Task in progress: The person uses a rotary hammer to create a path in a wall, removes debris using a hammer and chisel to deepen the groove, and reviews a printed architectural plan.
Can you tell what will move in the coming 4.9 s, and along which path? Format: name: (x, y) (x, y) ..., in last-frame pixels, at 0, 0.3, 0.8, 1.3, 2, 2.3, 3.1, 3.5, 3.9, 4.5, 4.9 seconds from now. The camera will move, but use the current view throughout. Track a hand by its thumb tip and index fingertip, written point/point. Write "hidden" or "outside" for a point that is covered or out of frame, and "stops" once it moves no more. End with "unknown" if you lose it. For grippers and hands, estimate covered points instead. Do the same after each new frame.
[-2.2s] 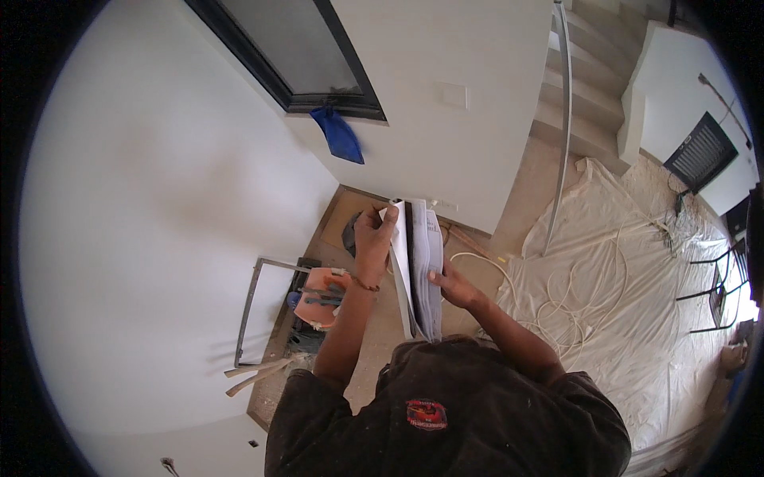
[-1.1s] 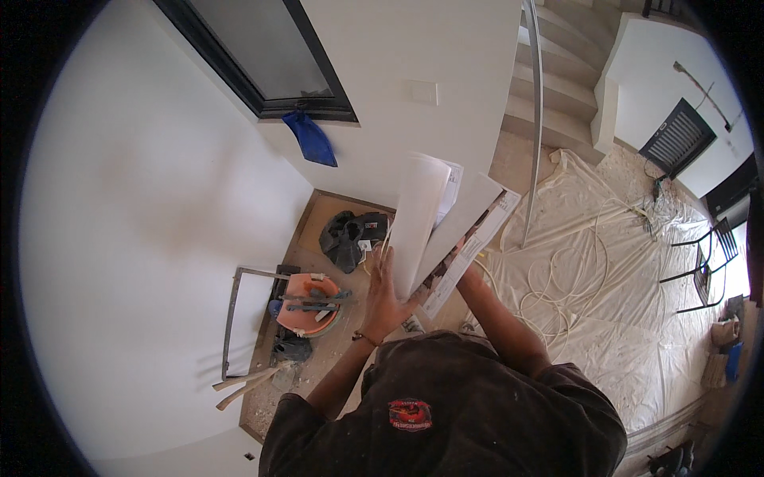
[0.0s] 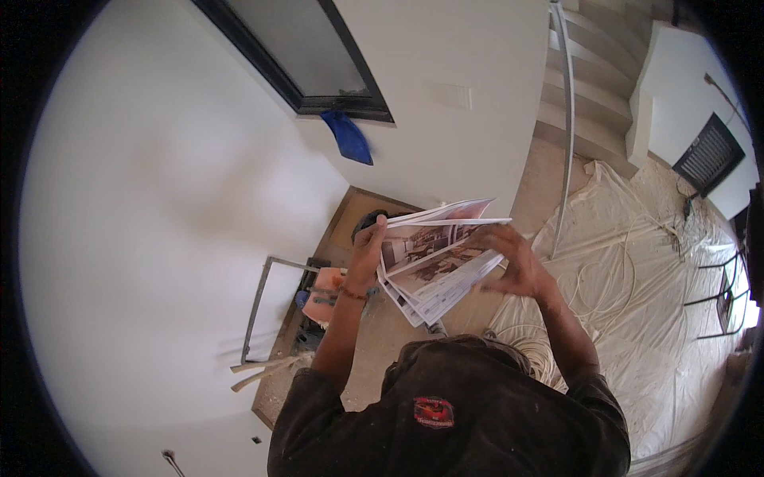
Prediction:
stapled printed architectural plans: (436, 256) (435, 254) (429, 245) (421, 244) (429, 263) (434, 246) (496, 262) (496, 263) (505, 264) (516, 264) (506, 263)
left hand: (380, 215)/(399, 226) (370, 215)/(391, 223) (380, 214)/(398, 223) (412, 240)/(414, 233) (400, 232)/(409, 221) (407, 168)/(412, 137) (479, 253)/(486, 248) (467, 215)/(468, 208) (440, 197)/(462, 183) (437, 249)/(451, 239) (445, 245)/(445, 234)
right hand: (478, 265)/(475, 238) (467, 311)/(460, 287) (439, 314)/(427, 274) (414, 274)/(421, 235) (455, 267)/(434, 251) (472, 248)/(455, 230) (504, 268)/(506, 247) (536, 318)/(526, 310) (584, 234)/(585, 207) (582, 221)/(574, 218) (560, 250)/(565, 223)

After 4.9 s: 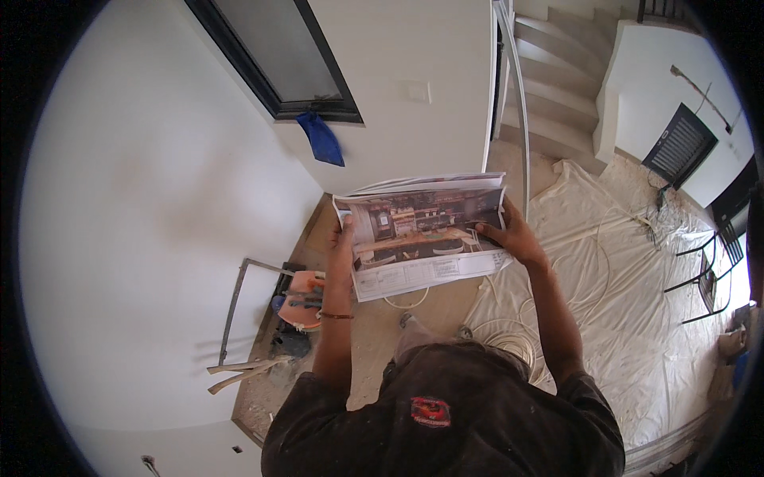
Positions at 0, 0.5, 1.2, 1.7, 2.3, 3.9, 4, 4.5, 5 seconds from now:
stapled printed architectural plans: (420, 236) (424, 240) (426, 243) (426, 238) (428, 243) (430, 243) (429, 242) (433, 244) (435, 252)
left hand: (350, 219)/(356, 211) (346, 208)/(364, 212) (352, 224)/(355, 227) (361, 211)/(366, 223) (364, 212)/(372, 211) (365, 202)/(376, 207) (367, 202)/(378, 206) (375, 202)/(386, 207) (380, 204)/(387, 208)
right hand: (482, 220)/(490, 193) (486, 225)/(487, 202) (489, 206)/(489, 209) (491, 212)/(487, 221) (497, 217)/(481, 231) (499, 221)/(485, 224) (498, 222)/(488, 227) (505, 226)/(491, 233) (506, 236)/(499, 237)

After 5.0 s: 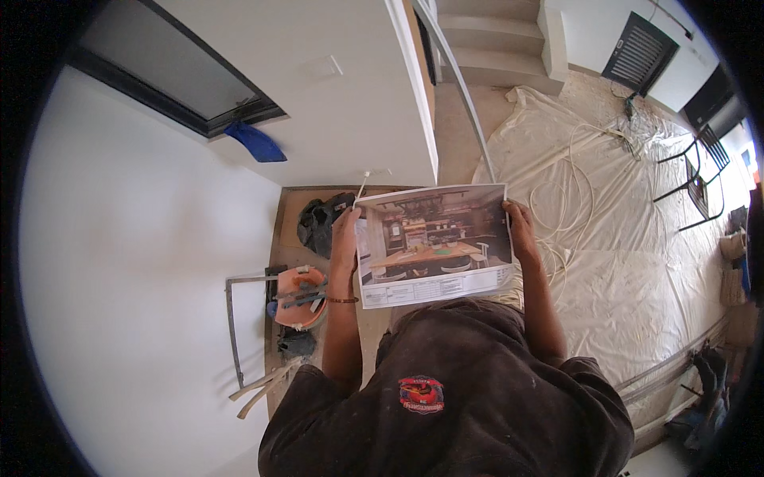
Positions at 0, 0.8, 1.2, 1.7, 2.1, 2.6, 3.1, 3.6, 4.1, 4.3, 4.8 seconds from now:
left hand: (356, 212)/(365, 213) (347, 205)/(366, 206) (346, 207)/(366, 210) (345, 208)/(362, 209) (326, 200)/(331, 196) unknown
right hand: (505, 204)/(496, 205) (509, 201)/(499, 204) (508, 202)/(500, 202) (507, 204)/(500, 202) (506, 203)/(497, 199) (513, 207)/(498, 204) (511, 208)/(498, 204) (510, 208)/(497, 204) (509, 210)/(497, 207) (509, 209)/(497, 206) (514, 222)/(505, 216)

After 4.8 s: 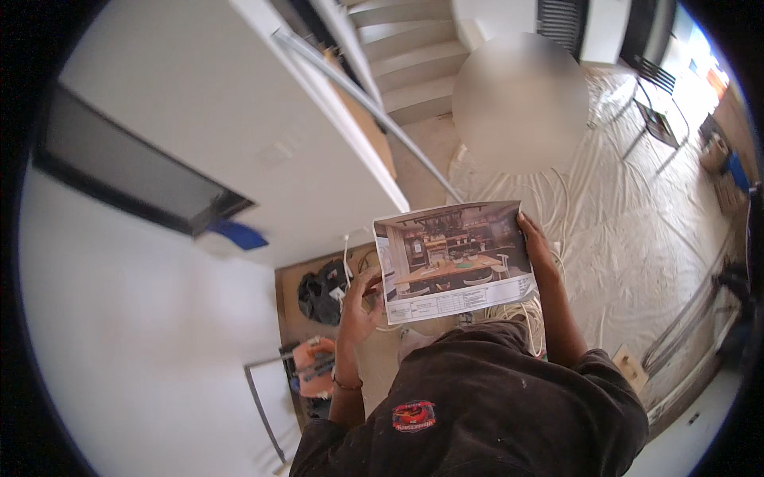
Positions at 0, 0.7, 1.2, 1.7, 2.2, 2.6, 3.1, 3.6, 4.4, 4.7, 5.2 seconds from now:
stapled printed architectural plans: (454, 261) (459, 280) (416, 321) (442, 345) (428, 358) (433, 355) (434, 350) (423, 367) (399, 344) (398, 334) (390, 338)
left hand: (380, 296)/(376, 270) (385, 238)/(397, 229) (374, 242)/(382, 244) (448, 265)/(468, 267) (457, 286)/(482, 287) (456, 293)/(495, 301) (434, 291)/(506, 288) (443, 290)/(507, 291) (523, 265)/(544, 273) (581, 262)/(574, 284) (547, 285)/(532, 313)
right hand: (520, 214)/(509, 213) (547, 324)/(549, 308) (471, 396)/(480, 378) (428, 434)/(446, 420) (385, 442)/(405, 428) (396, 441)/(411, 429) (393, 441)/(418, 431) (321, 381)/(368, 431) (361, 409)/(390, 422) (349, 399)/(376, 409) (339, 398)/(366, 413)

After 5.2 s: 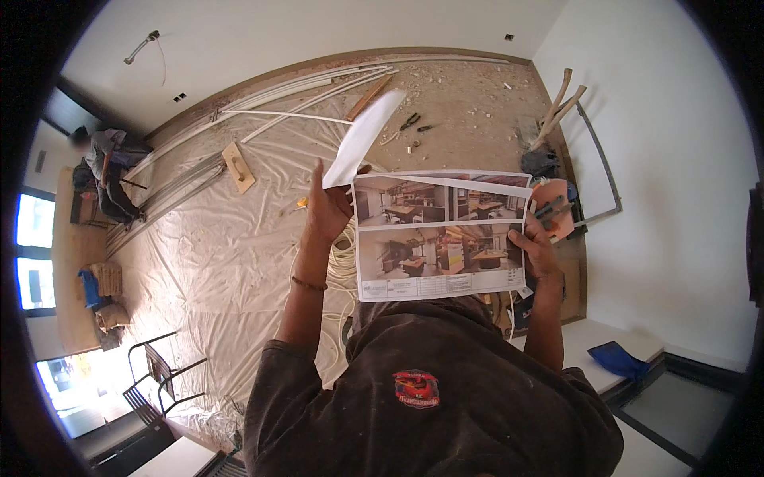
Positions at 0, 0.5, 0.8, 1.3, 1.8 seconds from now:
stapled printed architectural plans: (437, 235) (433, 232) (438, 229) (429, 230) (398, 210)
left hand: (328, 163)/(353, 161) (360, 180)/(372, 178) (356, 183)/(370, 179) (349, 185)/(360, 184) (348, 185)/(346, 175)
right hand: (511, 232)/(507, 208) (510, 202)/(512, 181) (503, 193)/(505, 165) (492, 197)/(495, 179) (472, 205)/(474, 162)

